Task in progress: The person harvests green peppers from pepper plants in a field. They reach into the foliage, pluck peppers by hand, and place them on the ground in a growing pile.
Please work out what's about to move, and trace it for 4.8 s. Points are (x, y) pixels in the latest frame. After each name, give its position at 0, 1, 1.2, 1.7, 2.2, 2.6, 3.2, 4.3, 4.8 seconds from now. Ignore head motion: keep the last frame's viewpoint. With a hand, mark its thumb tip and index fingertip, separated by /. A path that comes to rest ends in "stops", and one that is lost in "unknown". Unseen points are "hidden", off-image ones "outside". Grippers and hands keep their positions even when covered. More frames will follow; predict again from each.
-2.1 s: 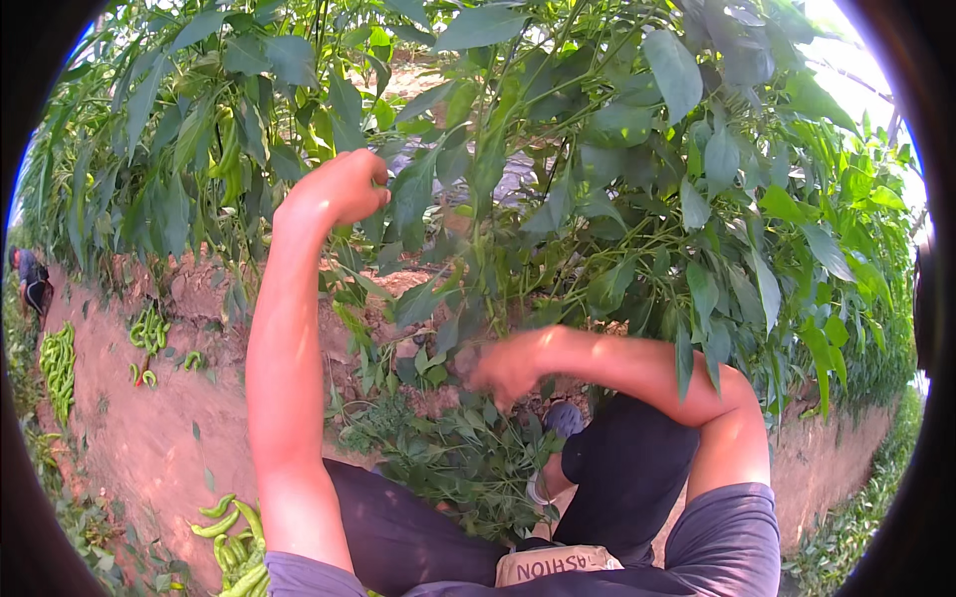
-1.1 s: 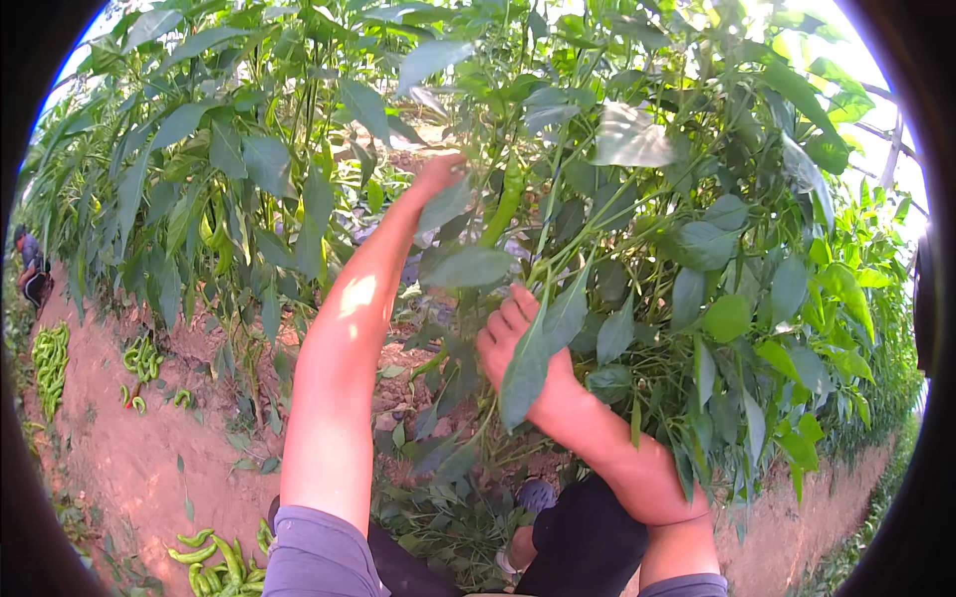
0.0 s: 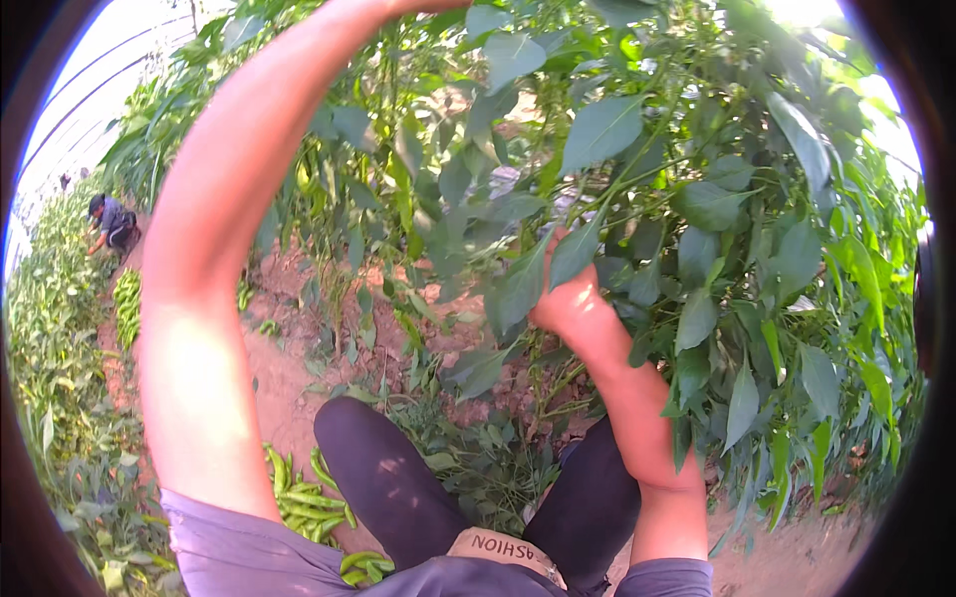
left hand: (465, 0)/outside (278, 408)/(275, 388) (453, 298)/(461, 282) (535, 265)/(543, 251) (533, 262)/(532, 258) (511, 260)/(514, 248) (545, 360)/(546, 356) (521, 326)/(522, 312) (537, 313)/(545, 296)
right hand: (529, 280)/(528, 260) (570, 290)/(571, 272) (579, 298)/(574, 277) (585, 317)/(575, 289) (584, 319)/(572, 287) (571, 320)/(556, 287) (585, 299)/(593, 297) (570, 278)/(585, 290) (569, 301)/(578, 305)

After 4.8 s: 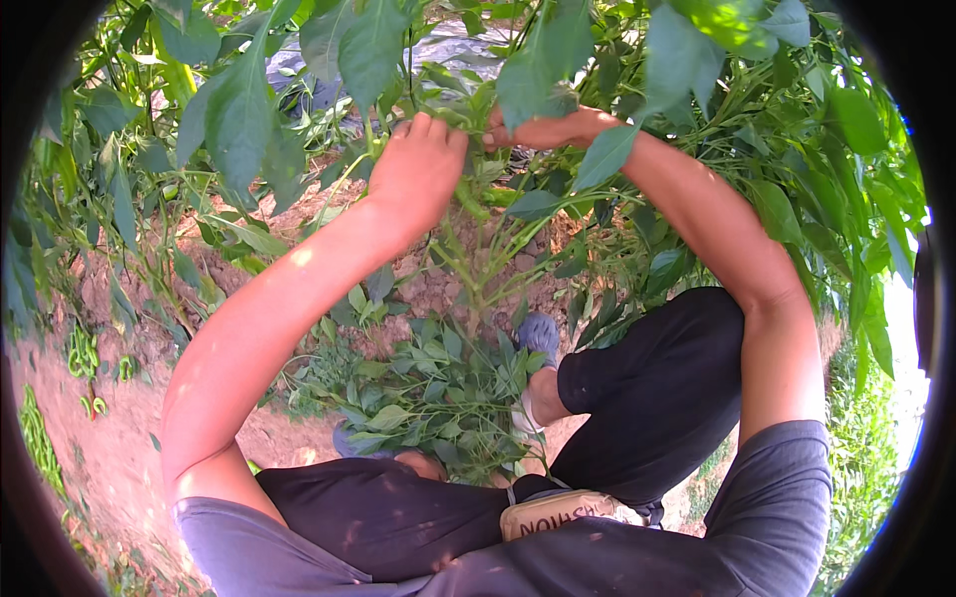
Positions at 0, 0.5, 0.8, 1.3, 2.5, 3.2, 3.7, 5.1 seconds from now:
large curved green pepper: (469, 200) (469, 200) (469, 200) hidden (528, 184) outside (442, 528) outside
straight green pepper: hidden (462, 113) (462, 113) (462, 113) (481, 32) outside outside hidden
thin leafy sprig: hidden hidden hidden hidden hidden (457, 532) (251, 567) outside
left hand: (440, 172)/(445, 144) (447, 176)/(444, 168) (448, 205)/(449, 200) (451, 205)/(455, 198) (525, 110)/(522, 99) (429, 572)/(355, 485) (258, 593)/(221, 573) outside
right hand: (482, 142)/(492, 145) (486, 140)/(486, 146) (460, 160)/(464, 173) (463, 171)/(456, 160) (487, 32)/(502, 37) (469, 574)/(429, 495) outside/(386, 589) outside

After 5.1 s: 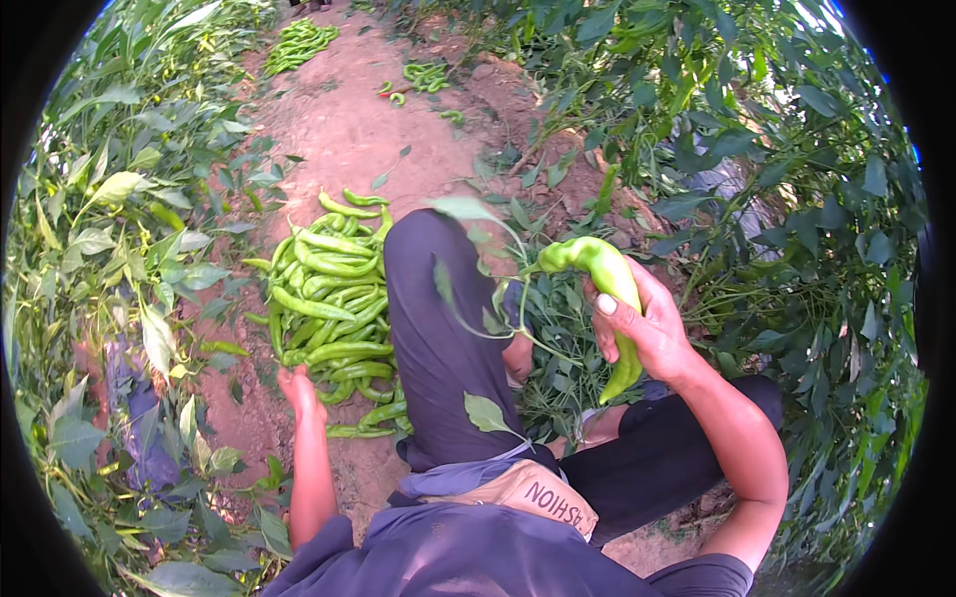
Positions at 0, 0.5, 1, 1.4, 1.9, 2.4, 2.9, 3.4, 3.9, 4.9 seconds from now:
large curved green pepper: (614, 287) (614, 394) (602, 449) (445, 322) (372, 413) hidden hidden hidden hidden hidden
thin leafy sprig: (515, 284) (528, 413) (320, 399) hidden hidden hidden hidden hidden hidden hidden
bunch of cut leafy shoots: (565, 351) (565, 351) (565, 351) (565, 351) (565, 351) (581, 335) (560, 351) (610, 246) (656, 178) hidden
left hand: (299, 361)/(289, 352) (554, 392)/(548, 378) (341, 327)/(350, 340) (441, 389)/(442, 357) (347, 394)/(347, 402) (355, 285)/(369, 283) (574, 251)/(582, 239) (584, 300)/(599, 291) (600, 267)/(619, 260) (614, 308)/(628, 304)
right hand: (598, 301)/(588, 281) (616, 391)/(583, 380) (609, 447)/(642, 443) (358, 250)/(375, 243) (568, 415)/(557, 376) (560, 375)/(563, 360) (541, 382)/(562, 355) (627, 229)/(632, 232) (676, 178)/(686, 177) (722, 326)/(725, 318)

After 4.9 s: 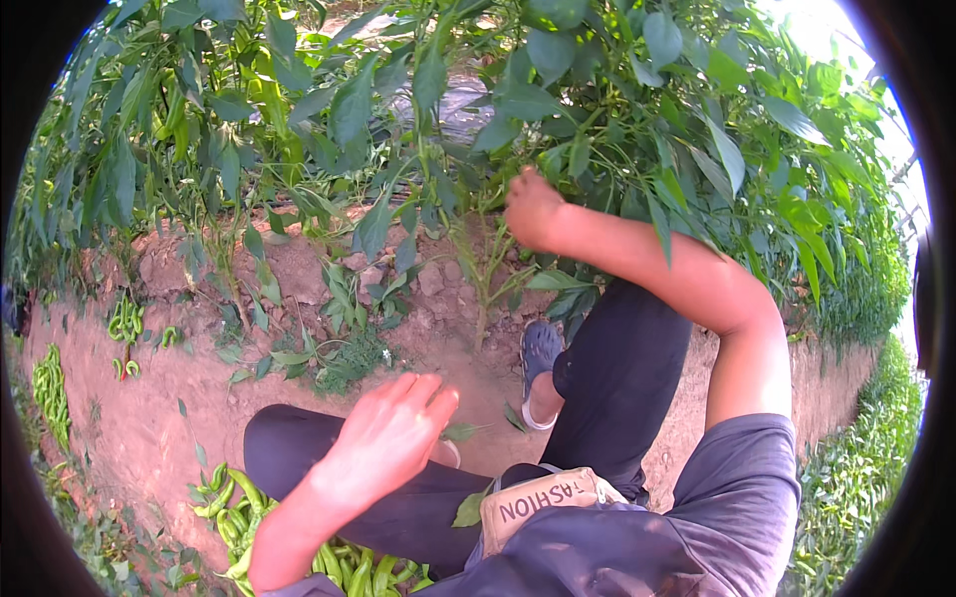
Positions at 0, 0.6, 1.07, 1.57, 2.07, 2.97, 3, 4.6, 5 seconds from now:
slender green pepper: hidden hidden hidden hidden hidden hidden hidden (361, 345) (485, 429)
left hand: (437, 420)/(441, 399) (426, 258)/(428, 254) (453, 209)/(456, 205) (456, 189)/(461, 186) (458, 191)/(463, 190) (451, 184)/(459, 186) (448, 184)/(457, 186) (444, 310)/(457, 266) (501, 350)/(499, 332)
right hand: (527, 242)/(522, 229) (533, 229)/(522, 208) (556, 230)/(538, 202) (563, 242)/(549, 217) (543, 227)/(529, 200) (549, 231)/(530, 204) (550, 232)/(530, 204) (550, 249)/(541, 229) (539, 208)/(525, 174)

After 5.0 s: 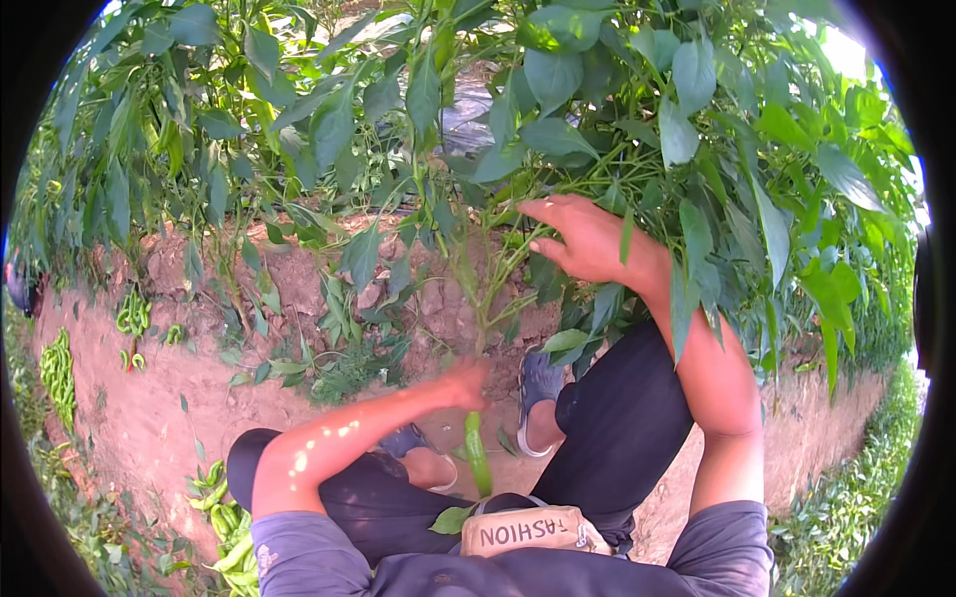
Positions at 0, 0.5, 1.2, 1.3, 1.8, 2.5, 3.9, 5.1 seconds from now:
slender green pepper: (476, 452) (447, 424) stops
curved green pepper: hidden (518, 142) (532, 152) (528, 152) (521, 141) (564, 173) (482, 416) (482, 416)
long green pepper: hidden hidden hidden hidden hidden hidden (532, 196) (498, 241)
left hand: (496, 377)/(496, 357) (489, 168)/(501, 149) (527, 132)/(512, 124) (525, 129)/(511, 120) (524, 122)/(503, 102) (516, 121)/(501, 105) (495, 105)/(478, 112) (495, 111)/(486, 104)
right hand: (538, 239)/(525, 200) (514, 112)/(526, 113) (540, 111)/(533, 114) (545, 97)/(537, 104) (550, 74)/(537, 70) (545, 80)/(538, 89) (544, 118)/(536, 128) (495, 187)/(491, 188)

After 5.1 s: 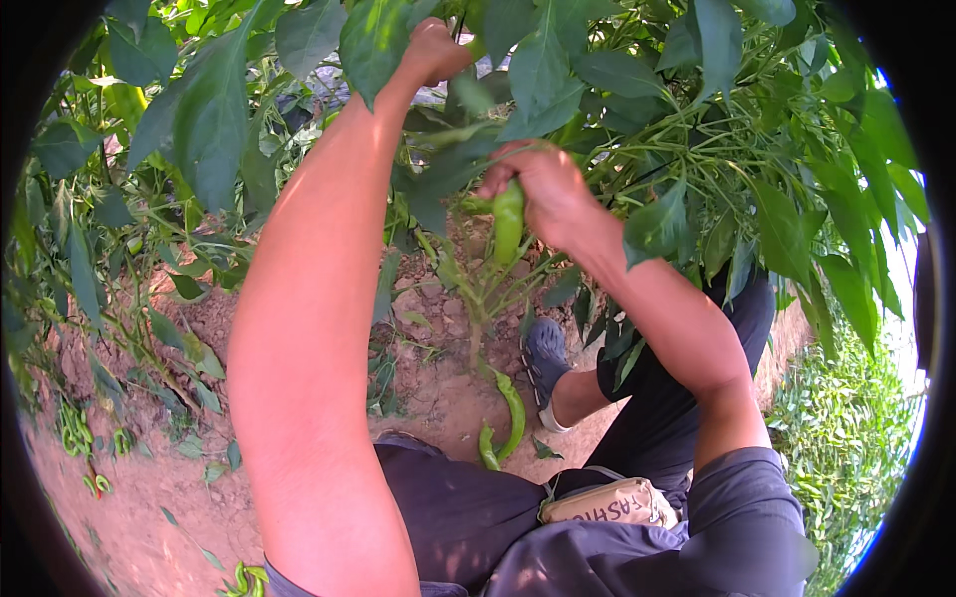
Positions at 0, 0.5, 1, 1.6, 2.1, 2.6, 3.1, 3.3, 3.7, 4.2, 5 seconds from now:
long green pepper: (508, 224) (585, 401) (555, 416) (527, 428) stops
green pepper: hidden hidden hidden hidden hidden hidden hidden hidden (481, 122) (514, 82) (528, 150)
left hand: (460, 52)/(440, 46) (475, 66)/(452, 62) (478, 90)/(476, 75) (480, 105)/(499, 100) (430, 99)/(444, 84) (424, 71)/(430, 62) (432, 74)/(433, 60) (420, 73)/(415, 67) (423, 76)/(426, 69) (428, 74)/(431, 66) (425, 71)/(431, 62)
right hand: (495, 153)/(489, 154) (493, 372)/(488, 369) (479, 382)/(476, 400) (469, 198)/(460, 194) (463, 176)/(458, 183) (473, 184)/(467, 182) (480, 84)/(477, 87) (484, 76)/(480, 79) (525, 67)/(520, 67) (569, 80)/(565, 80) (520, 103)/(507, 112)

